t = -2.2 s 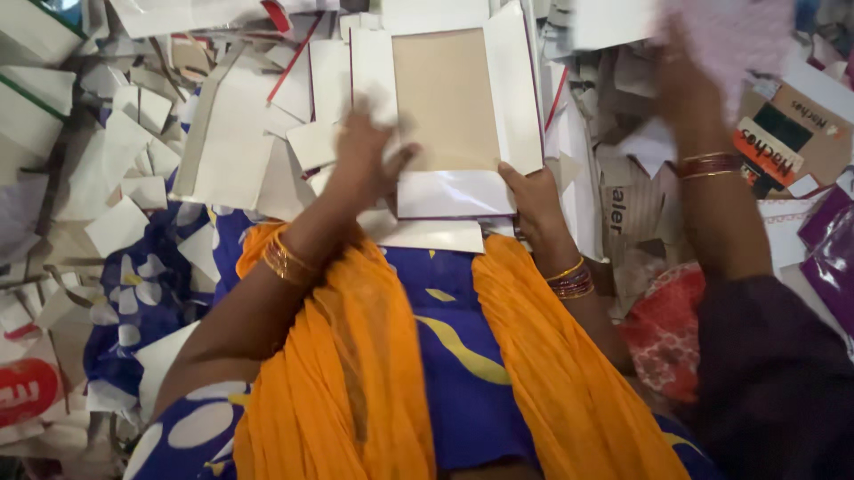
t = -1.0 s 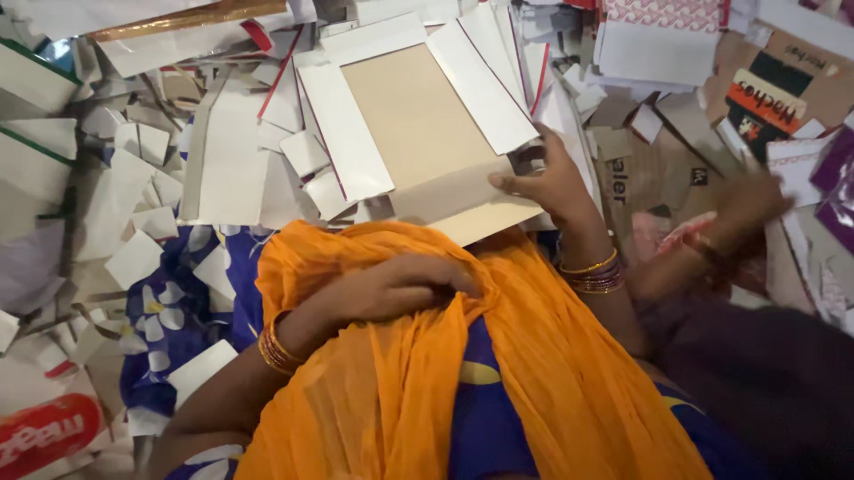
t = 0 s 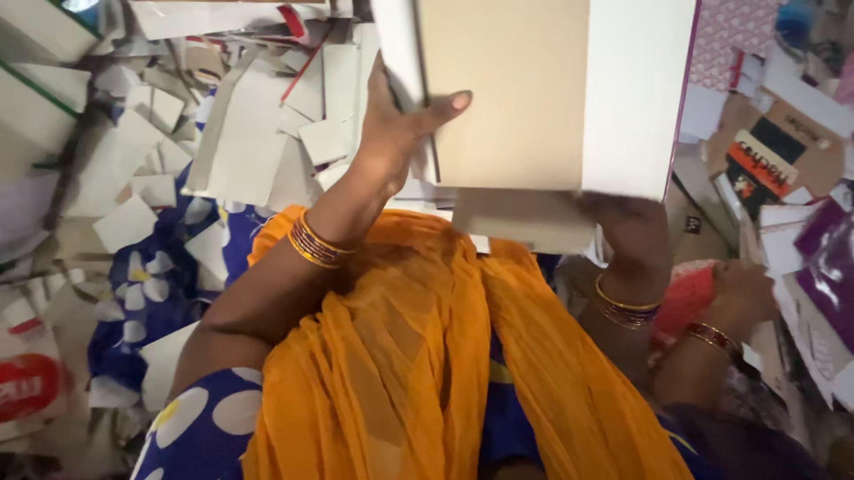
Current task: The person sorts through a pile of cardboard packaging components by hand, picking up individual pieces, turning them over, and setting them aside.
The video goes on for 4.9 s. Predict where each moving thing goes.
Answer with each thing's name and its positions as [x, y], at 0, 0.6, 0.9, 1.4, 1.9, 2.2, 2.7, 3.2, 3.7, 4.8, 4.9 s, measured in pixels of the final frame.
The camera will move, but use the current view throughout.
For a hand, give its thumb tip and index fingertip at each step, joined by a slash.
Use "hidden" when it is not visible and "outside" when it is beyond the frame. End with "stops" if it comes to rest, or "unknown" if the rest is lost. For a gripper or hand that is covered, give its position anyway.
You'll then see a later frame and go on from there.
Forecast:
glossy purple flattened box: [507, 87] [487, 86] [556, 39] [549, 86] [493, 148] [482, 113] [447, 73] [553, 56] [517, 66] [508, 84] [476, 69]
left hand: [464, 106]/[412, 60] [416, 112]/[441, 105] [421, 127]/[458, 89] [375, 127]/[402, 103] [292, 65]/[299, 73] [315, 87]/[320, 97] [375, 151]/[386, 105] [418, 133]/[406, 98] [410, 164]/[412, 114] [373, 100]/[364, 79] [361, 93]/[352, 78]
right hand: [586, 197]/[587, 176] [633, 158]/[650, 138] [649, 115]/[704, 65] [593, 120]/[669, 80] [628, 119]/[651, 101] [641, 137]/[626, 94] [559, 138]/[571, 117] [622, 131]/[650, 120] [621, 130]/[646, 102] [562, 170]/[560, 170] [583, 158]/[569, 146]

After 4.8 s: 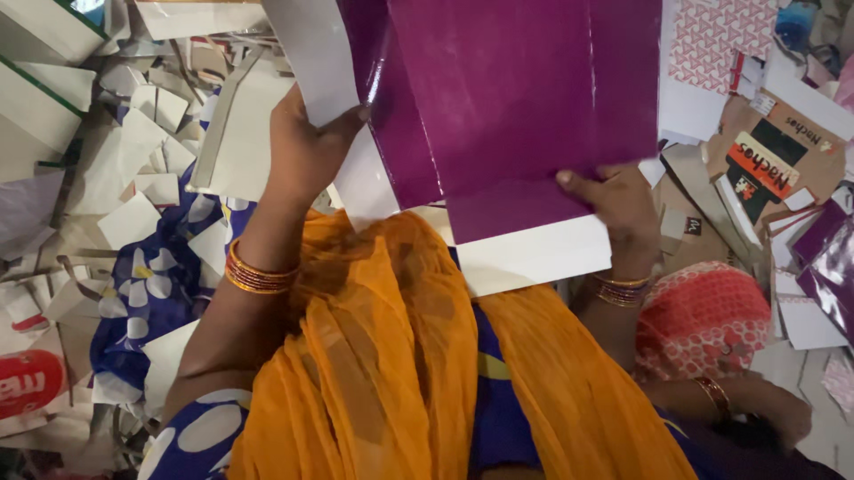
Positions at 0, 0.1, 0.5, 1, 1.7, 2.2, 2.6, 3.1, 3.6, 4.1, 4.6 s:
glossy purple flattened box: hidden hidden hidden hidden [484, 103] [614, 58] [552, 44] [474, 131] [551, 50] outside outside
left hand: [364, 110]/[355, 90] [352, 104]/[342, 89] [334, 93]/[321, 90] [314, 130]/[323, 102] [277, 52]/[253, 5] [235, 4]/outside [358, 111]/outside [378, 80]/[408, 68] [347, 83]/[347, 95] [425, 190]/[438, 152] [428, 199]/[436, 159]
right hand: [560, 170]/[559, 170] [581, 157]/[567, 145] [644, 152]/[600, 116] [604, 137]/[619, 128] [701, 150]/[730, 133] [765, 140]/[830, 131] [670, 157]/[661, 153] [628, 187]/[623, 185] [671, 141]/[683, 139] [758, 72]/[749, 73] [736, 53]/[722, 58]

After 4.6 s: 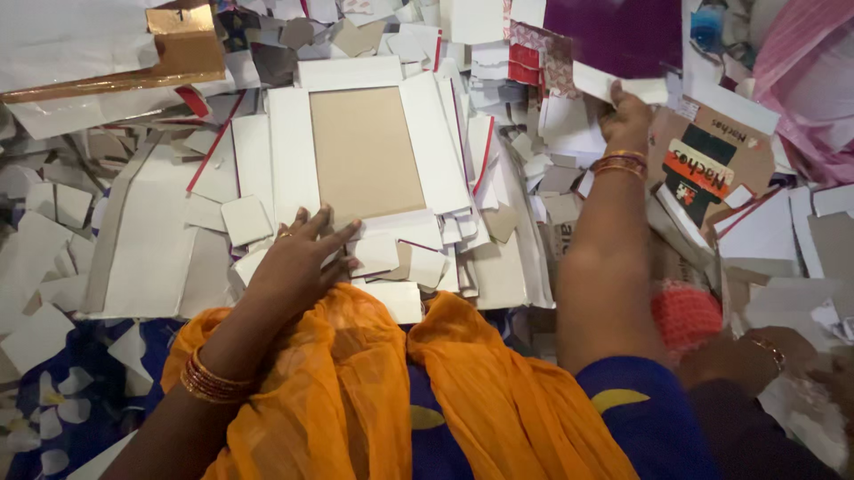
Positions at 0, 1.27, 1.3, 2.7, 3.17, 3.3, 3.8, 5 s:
glossy purple flattened box: [617, 29] [502, 99] stops
pink and grey Jasmine flattened box: [364, 149] [352, 163] [351, 163] [361, 149] [351, 185] [356, 192] [329, 153] [402, 86]
left hand: [354, 263]/[356, 222] [345, 267]/[355, 241] [347, 266]/[361, 253] [281, 165]/[224, 104] [249, 191]/[250, 157] [243, 198]/[246, 163] [203, 105]/[202, 108] [359, 185]/[344, 159]
right hand: [621, 80]/[611, 85] [426, 164]/[451, 134] [428, 169]/[446, 146] [480, 201]/[489, 147] [473, 196]/[483, 168] [474, 200]/[484, 177] [450, 110]/[481, 58] [507, 112]/[505, 80]

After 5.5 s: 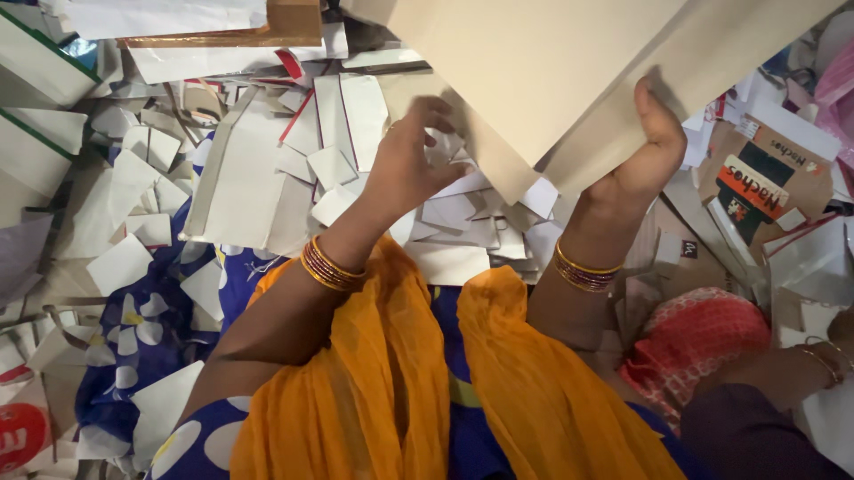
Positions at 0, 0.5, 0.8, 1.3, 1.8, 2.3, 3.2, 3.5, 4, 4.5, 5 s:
pink and grey Jasmine flattened box: [547, 60] [560, 44] [509, 50] [558, 46] [472, 88] [457, 118] [470, 89] [490, 88] [475, 82] [479, 64] [495, 61]
left hand: [470, 167]/[447, 112] [443, 108]/[425, 89] [400, 88]/[421, 59] [384, 82]/[361, 52] [291, 53]/[391, 56] [330, 114]/[279, 58] [289, 86]/[288, 75] [267, 68]/[256, 49] [233, 66]/[215, 46] [232, 66]/[240, 36] [341, 128]/[334, 124]
right hand: [645, 88]/[635, 53] [631, 92]/[610, 65] [604, 91]/[595, 72] [638, 101]/[640, 67] [546, 176]/[495, 143] [529, 203]/[475, 177] [526, 224]/[477, 201] [700, 115]/[731, 74] [637, 129]/[631, 103] [645, 109]/[671, 93] [666, 118]/[702, 93]

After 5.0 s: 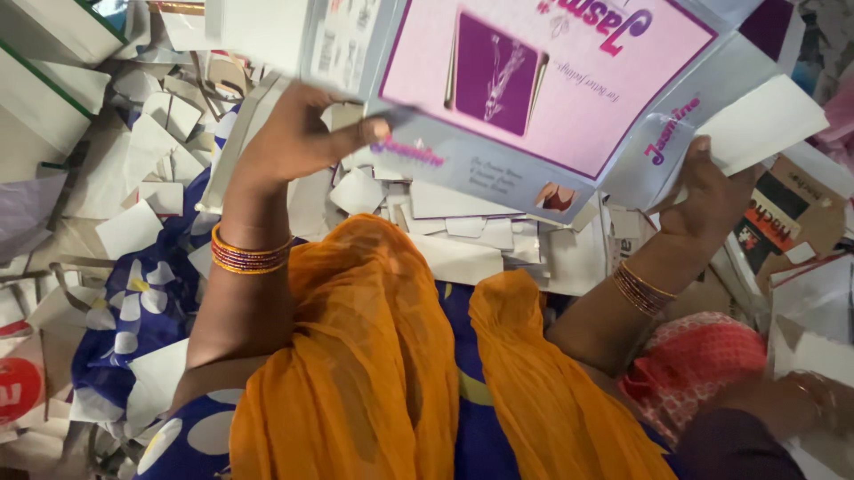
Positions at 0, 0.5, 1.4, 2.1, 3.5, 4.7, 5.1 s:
pink and grey Jasmine flattened box: [534, 67] [588, 48] [520, 50] [509, 68] [771, 58] [706, 92] [706, 92]
brown flattened box with white flaps: [483, 128] [483, 128] [483, 128] [483, 128] [483, 128] [470, 123] [502, 128]
left hand: [375, 121]/[368, 116] [388, 118]/[383, 71] [363, 89]/[360, 66] [332, 102]/[332, 76] [437, 203]/[452, 163] [424, 217]/[430, 162] [434, 202]/[448, 178]
right hand: [698, 141]/[736, 118] [703, 130]/[722, 108] [754, 169]/[683, 93] [661, 111]/[681, 92] [720, 92]/[719, 80] [485, 151]/[495, 119] [485, 218]/[485, 190]

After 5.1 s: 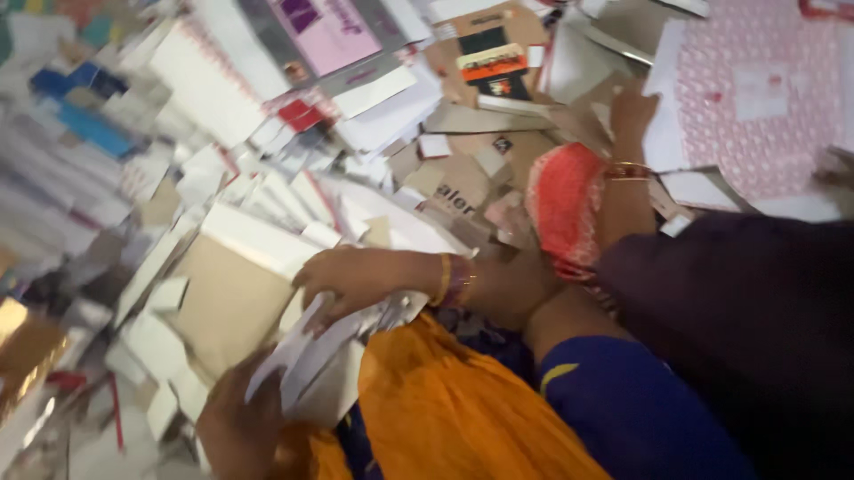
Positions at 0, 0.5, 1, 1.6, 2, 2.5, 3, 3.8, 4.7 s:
brown flattened box with white flaps: [237, 300] [211, 316] [246, 337] [239, 325] [243, 329] [234, 338] [251, 332] [269, 366] [279, 279]
small white cardboard tab: hidden [212, 407] [241, 437] outside outside outside hidden hidden hidden
small white cardboard tab: hidden [191, 424] [191, 424] [191, 424] [226, 444] outside [129, 452] hidden hidden
left hand: [276, 372]/[263, 349] [332, 393]/[341, 373] [316, 400]/[277, 347] [299, 383]/[263, 347] [337, 376]/[325, 338] [302, 373]/[305, 357] [229, 373]/[165, 366] [220, 389]/[114, 389] [173, 374]/[129, 332]
right hand: [327, 330]/[308, 310] [354, 332]/[322, 312] [357, 354]/[319, 316] [352, 367]/[316, 328] [363, 347]/[317, 328] [327, 341]/[331, 344] [333, 330]/[343, 333] [357, 316]/[326, 284] [348, 214]/[333, 203]

